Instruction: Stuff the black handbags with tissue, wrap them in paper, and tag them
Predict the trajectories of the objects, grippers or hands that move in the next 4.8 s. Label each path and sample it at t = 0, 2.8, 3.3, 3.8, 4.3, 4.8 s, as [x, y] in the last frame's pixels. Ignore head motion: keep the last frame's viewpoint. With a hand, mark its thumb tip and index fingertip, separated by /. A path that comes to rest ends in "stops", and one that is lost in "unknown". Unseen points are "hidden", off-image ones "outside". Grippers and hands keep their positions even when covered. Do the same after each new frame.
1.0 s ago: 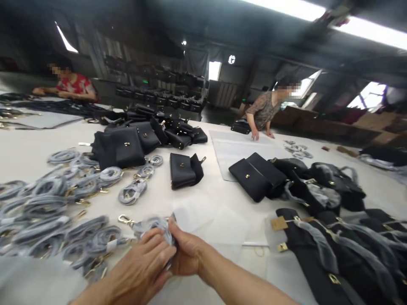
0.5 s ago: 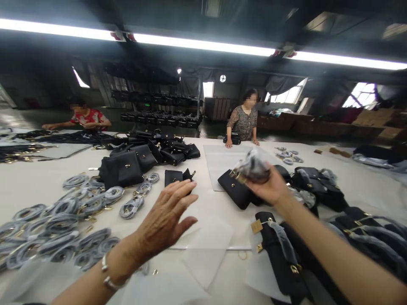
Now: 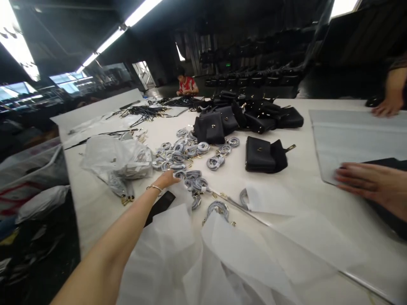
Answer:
large bunch of coiled wrapped straps: [193, 180] hidden hidden hidden hidden outside
coiled wrapped strap with gold hooks: [218, 212] [218, 212] [218, 212] [209, 226] [204, 195] [199, 182]

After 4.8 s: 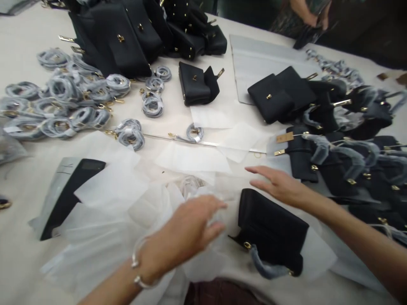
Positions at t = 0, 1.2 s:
black handbag with wrapped handle: [272, 233] [382, 302]
left hand: [220, 222]/[225, 202] [309, 243]/[310, 254]
right hand: [249, 181]/[244, 169] [353, 262]/[337, 241]

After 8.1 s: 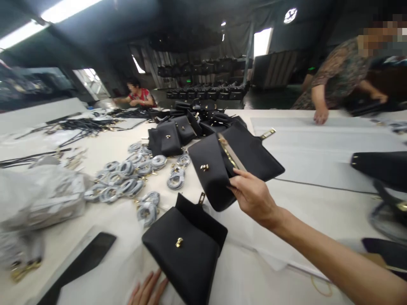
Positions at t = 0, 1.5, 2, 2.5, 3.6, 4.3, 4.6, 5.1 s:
black flap handbag with gold zipper: [226, 165] hidden hidden hidden [144, 266] stops
stuffed black handbag with wrapped handle: [382, 169] [382, 169] [382, 169] [382, 169] [382, 169] [382, 169] [382, 169] [278, 171]
right hand: [232, 186]/[230, 193] [372, 224]/[360, 219] outside outside unknown

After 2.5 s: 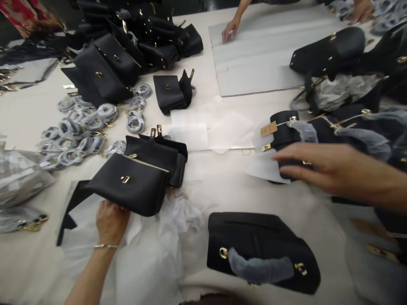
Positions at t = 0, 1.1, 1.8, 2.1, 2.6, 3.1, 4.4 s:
black handbag with wrapped handle: [262, 252] [258, 249] [240, 213] [234, 193] [236, 176] [231, 168] [236, 175]
stuffed black handbag with wrapped handle: [329, 53] [329, 53] [329, 53] [329, 53] [229, 90] [231, 98] [179, 112]
black handbag with tissue stuffing: [340, 91] [340, 91] [340, 91] [340, 91] [340, 91] [340, 91] [252, 102]
right hand: [287, 170]/[273, 158] [283, 257]/[270, 210] [262, 187]/[253, 178] [258, 190]/[249, 180] [240, 79]/[241, 51] [237, 94]/[247, 93] [228, 129]/[232, 117]

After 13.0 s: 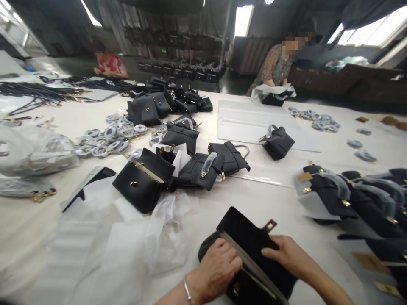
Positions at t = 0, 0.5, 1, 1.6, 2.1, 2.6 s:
black handbag with wrapped handle: [248, 263] [208, 185] [187, 143] stops
black handbag with tissue stuffing: [198, 171] [198, 171] [198, 171] [198, 173] [238, 231] [245, 291]
left hand: [239, 267]/[238, 267] [198, 226]/[204, 222] [189, 227]/[195, 226] [197, 182]/[203, 168] [213, 192]/[213, 200] [241, 251]/[241, 234]

